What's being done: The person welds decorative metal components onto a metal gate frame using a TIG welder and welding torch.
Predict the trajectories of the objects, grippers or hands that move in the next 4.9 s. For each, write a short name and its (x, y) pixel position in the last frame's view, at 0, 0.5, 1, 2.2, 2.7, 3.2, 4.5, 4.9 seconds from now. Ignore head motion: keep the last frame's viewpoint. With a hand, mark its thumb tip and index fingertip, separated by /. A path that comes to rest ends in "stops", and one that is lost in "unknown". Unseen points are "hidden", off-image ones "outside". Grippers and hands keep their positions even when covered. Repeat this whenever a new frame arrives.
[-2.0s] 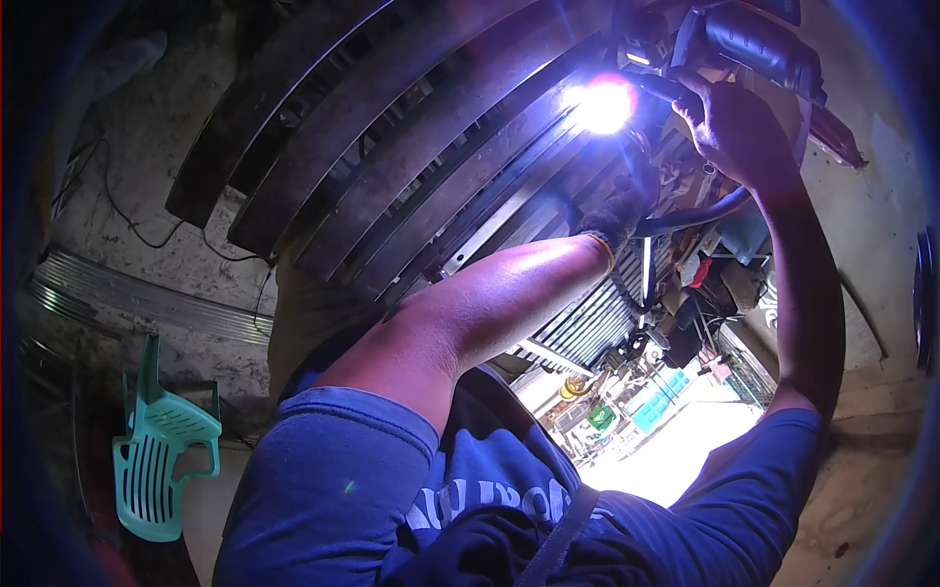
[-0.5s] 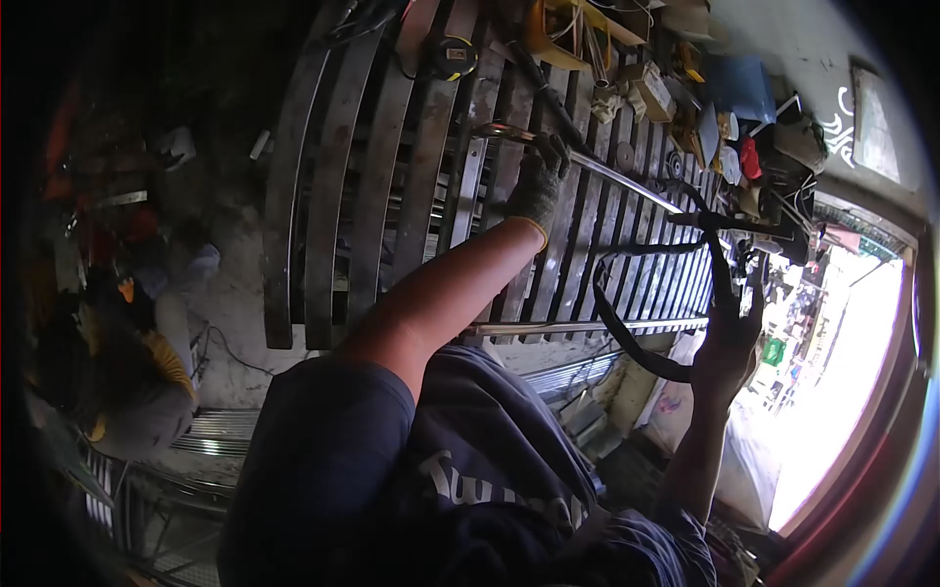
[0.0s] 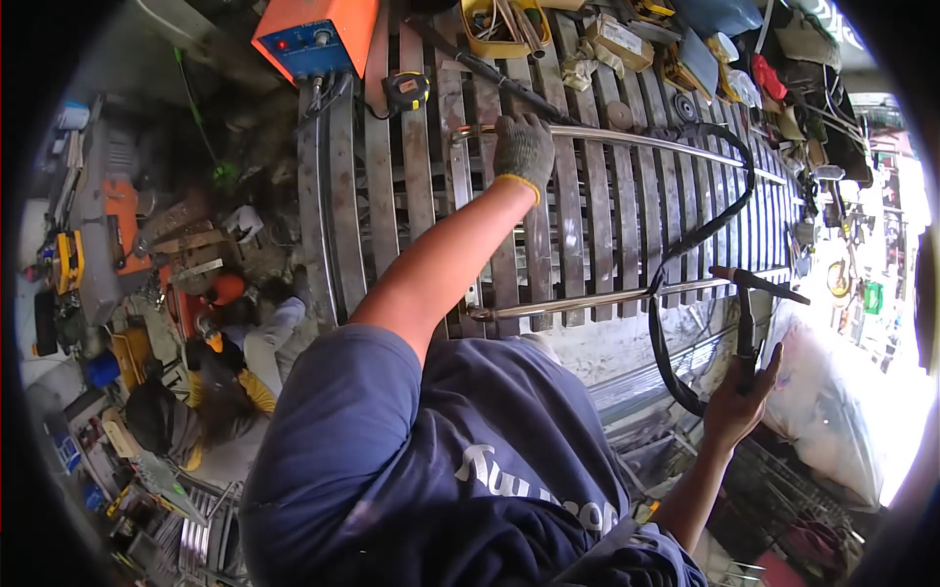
black TIG welding torch with cable: (745, 316) (753, 346) (753, 351) (817, 300) (819, 322) (819, 223) (330, 396) (250, 257)
left hand: (535, 139)/(530, 124) (534, 130)/(530, 124) (541, 179)/(543, 158) (684, 146)/(677, 141) (664, 96)/(657, 92) (604, 290)/(597, 281) (377, 480)/(373, 474) (277, 412)/(272, 401)
right hand: (738, 359)/(780, 344) (743, 385)/(780, 376) (740, 391)/(778, 381) (801, 325)/(809, 320) (801, 327)/(806, 325) (798, 251)/(800, 244) (380, 438)/(374, 406) (280, 327)/(291, 310)

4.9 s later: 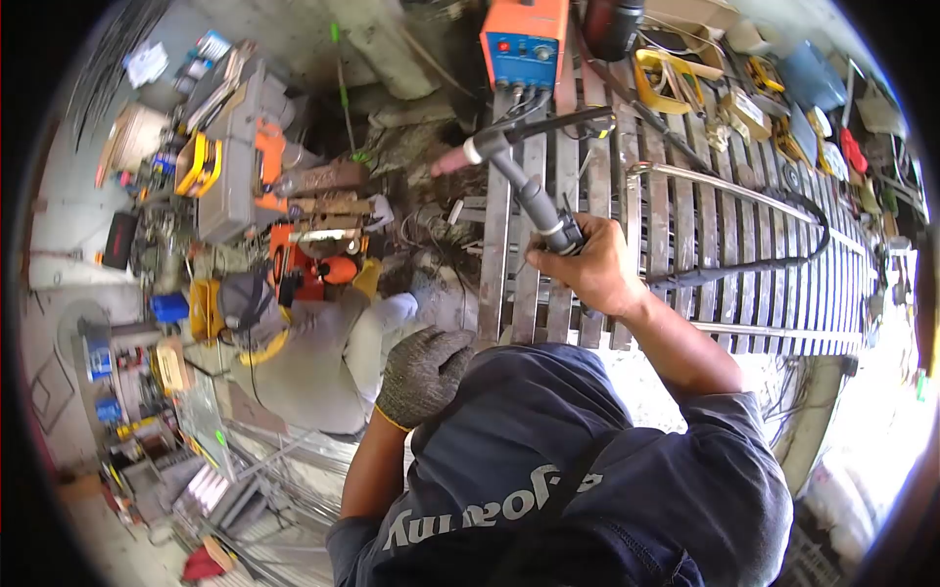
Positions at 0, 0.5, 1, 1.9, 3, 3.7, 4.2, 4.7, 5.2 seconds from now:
black TIG welding torch with cable: (524, 188) (664, 148) (698, 161) (710, 125) (704, 150) (697, 159) stops
left hand: (466, 352)/(466, 339) (575, 219)/(589, 184) (599, 216)/(599, 180) (602, 226)/(605, 199) (612, 250)/(616, 227) stops
right hand: (536, 255)/(542, 247) (609, 195)/(621, 191) (676, 194)/(694, 197) (706, 167)/(714, 160) (692, 178)/(700, 169) (689, 183)/(696, 171) stops

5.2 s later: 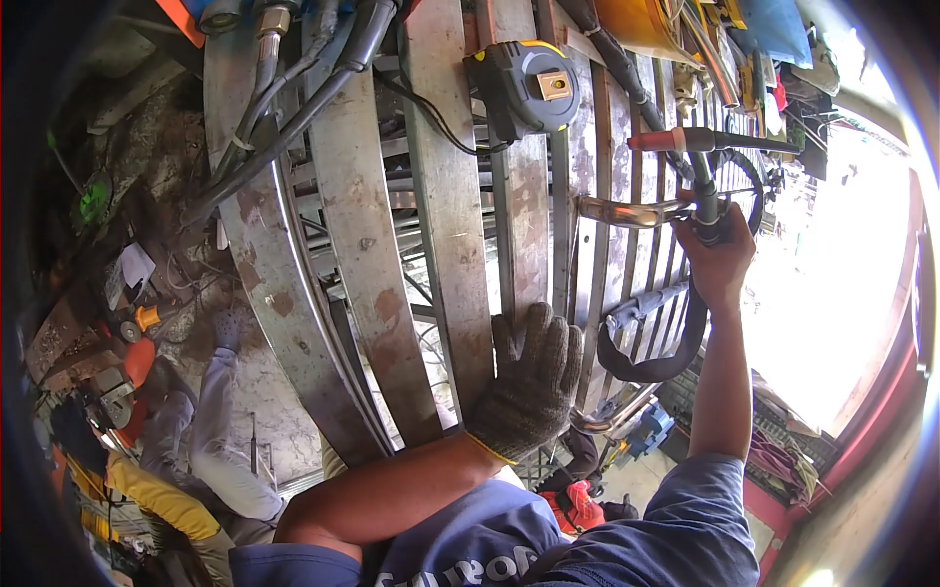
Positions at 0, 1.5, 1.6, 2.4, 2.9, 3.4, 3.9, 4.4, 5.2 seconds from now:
black TIG welding torch with cable: (703, 181) (649, 170) (649, 176) (629, 187) (614, 196) (619, 193) (611, 216) (619, 204) (612, 201)
left hand: (564, 383)/(572, 336) (557, 377)/(570, 329) (558, 378)/(572, 328) (557, 377)/(570, 329) (558, 377)/(570, 329) (560, 379)/(571, 330) (560, 381)/(573, 331) (562, 380)/(574, 331) (550, 371)/(567, 327)
right hand: (681, 221)/(695, 200) (712, 196)/(677, 129) (709, 205)/(679, 140) (677, 154)/(650, 79) (661, 219)/(661, 150) (672, 213)/(672, 161) (661, 239)/(649, 188) (684, 232)/(661, 174) (679, 233)/(661, 173)

